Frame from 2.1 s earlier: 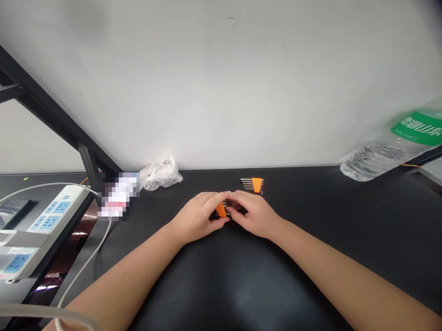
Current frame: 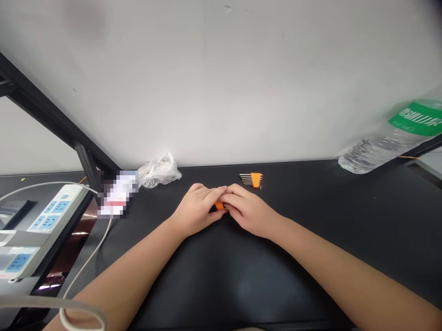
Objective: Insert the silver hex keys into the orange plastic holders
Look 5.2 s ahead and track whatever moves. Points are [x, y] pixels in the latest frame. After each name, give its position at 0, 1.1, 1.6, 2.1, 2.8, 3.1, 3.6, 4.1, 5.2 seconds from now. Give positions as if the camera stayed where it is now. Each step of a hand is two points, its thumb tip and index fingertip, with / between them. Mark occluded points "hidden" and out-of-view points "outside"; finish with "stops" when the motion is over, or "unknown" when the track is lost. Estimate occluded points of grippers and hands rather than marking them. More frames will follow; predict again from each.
silver hex key: hidden [232, 199] [225, 199] [223, 201] hidden hidden hidden hidden hidden
thin silver hex key: hidden [226, 210] [226, 210] [226, 210] [226, 210] [226, 210] [234, 207] [226, 202] [225, 206]
right hand: [233, 205]/[223, 206] [243, 205]/[243, 207] [241, 201]/[235, 206] [236, 201]/[230, 207] [230, 207]/[231, 210] [235, 207]/[234, 211] [244, 209]/[245, 213] [238, 206]/[236, 209] [226, 200]/[227, 201]

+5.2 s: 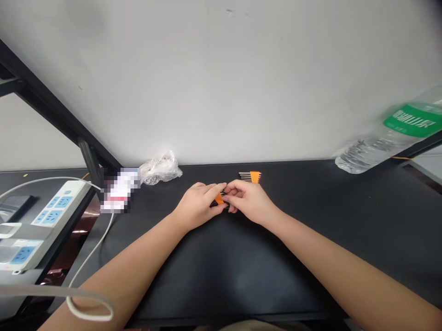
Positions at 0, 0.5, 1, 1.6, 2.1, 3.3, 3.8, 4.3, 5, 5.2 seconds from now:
orange plastic hex key holder: [219, 200] [215, 195] [214, 193] [210, 186] [213, 190] [217, 196] [203, 188] [197, 181] stops
orange plastic hex key holder: [255, 177] [255, 177] [255, 177] [255, 177] [255, 177] [255, 177] [254, 178] [229, 198] [220, 197] [220, 196]
thin silver hex key: [225, 208] [225, 208] [224, 210] [227, 197] [226, 195] [224, 200] hidden hidden hidden hidden
left hand: [224, 204]/[226, 187] [220, 200]/[221, 184] [217, 199]/[220, 183] [218, 198]/[219, 191] [220, 199]/[218, 178] [222, 203]/[223, 185] [205, 193]/[211, 178] [221, 208]/[228, 189] [226, 207]/[221, 195] [223, 205]/[219, 196]
right hand: [225, 196]/[226, 197] [226, 198]/[223, 204] [235, 213]/[235, 216] [239, 200]/[236, 204] [237, 198]/[233, 202] [229, 199]/[225, 203] [253, 178]/[247, 167] [226, 203]/[220, 189] [223, 195]/[220, 188] [222, 196]/[218, 188]

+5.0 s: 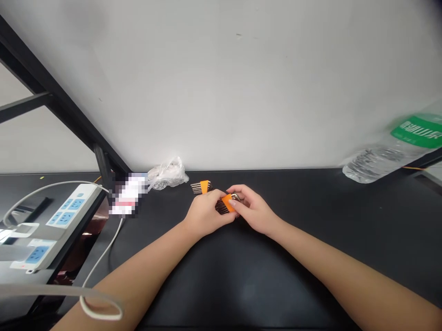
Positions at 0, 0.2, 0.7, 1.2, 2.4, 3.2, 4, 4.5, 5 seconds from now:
bunch of silver hex keys: [227, 205] [227, 204] [226, 205] [229, 207] [239, 195] [248, 193] [253, 195] hidden hidden
large silver hex key: hidden hidden hidden hidden hidden hidden [248, 193] [250, 186] [254, 187]
left hand: [234, 213]/[228, 201] [231, 211]/[226, 202] [235, 211]/[224, 205] [235, 212]/[230, 203] [236, 211]/[228, 208] [233, 210]/[225, 207] [229, 208]/[221, 203] stops
right hand: [231, 201]/[227, 194] [230, 202]/[225, 194] [234, 197]/[229, 190] [234, 191]/[229, 192] [242, 181]/[236, 187] [248, 179]/[244, 184] [257, 182]/[251, 181] [262, 183]/[259, 185] [267, 191]/[265, 188]

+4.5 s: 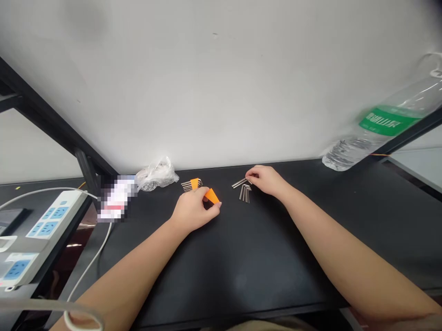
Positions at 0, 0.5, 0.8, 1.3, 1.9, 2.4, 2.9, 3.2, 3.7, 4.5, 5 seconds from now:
orange plastic hex key holder: [213, 196] [212, 196] [209, 195] [211, 198] [214, 199] [211, 197] [216, 202] [217, 206] [216, 205] [211, 197] [213, 198]
large silver hex key: [239, 182] [243, 182] [231, 176] [222, 188] [214, 191] [209, 189] [215, 192] [217, 196] [218, 196] [212, 189] [213, 187]
large silver hex key: [240, 185] [233, 189] [233, 189] [233, 189] [235, 189] [229, 183] [224, 194] [220, 199] [220, 199] hidden hidden
silver hex key: [242, 193] [242, 193] [242, 193] [242, 193] [242, 193] [242, 193] [242, 193] [240, 194] [238, 195] [225, 187] [224, 186]
left hand: [217, 205]/[211, 198] [215, 205]/[212, 193] [211, 203]/[211, 190] [214, 208]/[214, 197] [218, 210]/[216, 197] [216, 206]/[213, 193] [219, 213]/[215, 203] [221, 216]/[215, 211] [219, 215]/[214, 211] [215, 208]/[214, 193] [216, 207]/[214, 190]
right hand: [250, 178]/[246, 180] [254, 185]/[252, 183] [243, 179]/[239, 178] [238, 188]/[228, 190] [245, 185]/[242, 186] [242, 183]/[238, 184] [237, 191]/[230, 196] [229, 203]/[223, 206] [241, 189]/[239, 190] [234, 191]/[233, 188] [235, 185]/[236, 184]

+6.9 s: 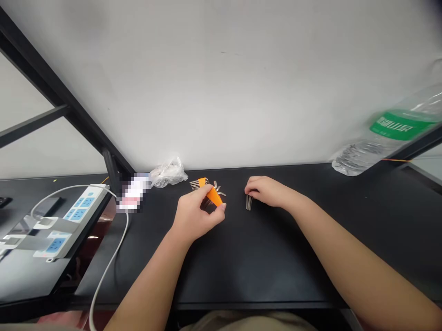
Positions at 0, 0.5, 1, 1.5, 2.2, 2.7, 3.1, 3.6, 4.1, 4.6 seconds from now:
orange plastic hex key holder: [214, 197] [215, 192] [213, 191] [214, 189] [246, 170] [253, 169] [249, 166] [224, 186] [224, 192] [219, 208]
large silver hex key: [213, 186] [215, 183] [214, 182] [213, 179] [247, 158] [255, 155] [252, 153] [225, 176] [224, 182] [221, 196]
silver hex key: [247, 201] [232, 194] [226, 189] [221, 189] hidden hidden hidden hidden hidden hidden
left hand: [221, 206]/[217, 194] [220, 200]/[217, 188] [217, 200]/[215, 184] [219, 196]/[216, 183] [250, 181]/[247, 173] [256, 181]/[251, 175] [253, 179]/[251, 170] [226, 193]/[226, 181] [225, 199]/[221, 194] [221, 216]/[222, 202]
right hand: [251, 193]/[249, 197] [243, 196]/[240, 195] [235, 189]/[234, 190] [227, 189]/[230, 193] [155, 296]/[148, 259] [159, 305]/[149, 261] [156, 309]/[151, 263] [260, 196]/[256, 199] [256, 198]/[252, 201] [260, 207]/[260, 206]

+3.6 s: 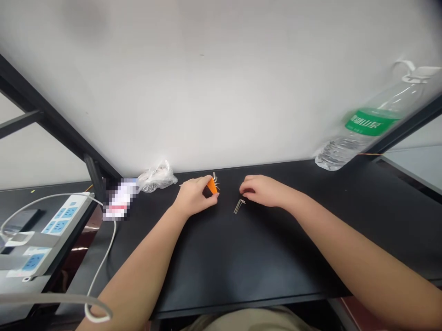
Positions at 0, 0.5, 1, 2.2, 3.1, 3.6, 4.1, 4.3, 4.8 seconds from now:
orange plastic hex key holder: [213, 188] [212, 193] [208, 210] [204, 205] [208, 210] [200, 205] [200, 205] [203, 206] [206, 208]
large silver hex key: [213, 177] [213, 183] [210, 198] [205, 194] [210, 199] [203, 194] [204, 194] [206, 196] [208, 196]
silver hex key: [237, 206] [237, 206] [238, 207] [215, 203] [213, 211] hidden hidden hidden hidden
thin silver hex key: [238, 207] [238, 207] [238, 210] hidden hidden [239, 210] [220, 211] [214, 211] [214, 211]
left hand: [215, 194]/[214, 182] [214, 201]/[210, 195] [210, 218]/[211, 204] [206, 214]/[206, 196] [212, 219]/[212, 201] [203, 214]/[204, 197] [203, 213]/[204, 196] [205, 215]/[207, 197] [207, 216]/[209, 198]
right hand: [247, 196]/[244, 199] [244, 197]/[241, 201] [249, 206]/[249, 205] [226, 204]/[224, 209] [217, 213]/[218, 216] [244, 206]/[236, 204] [231, 214]/[231, 217] [225, 215]/[225, 217] [224, 213]/[226, 218]

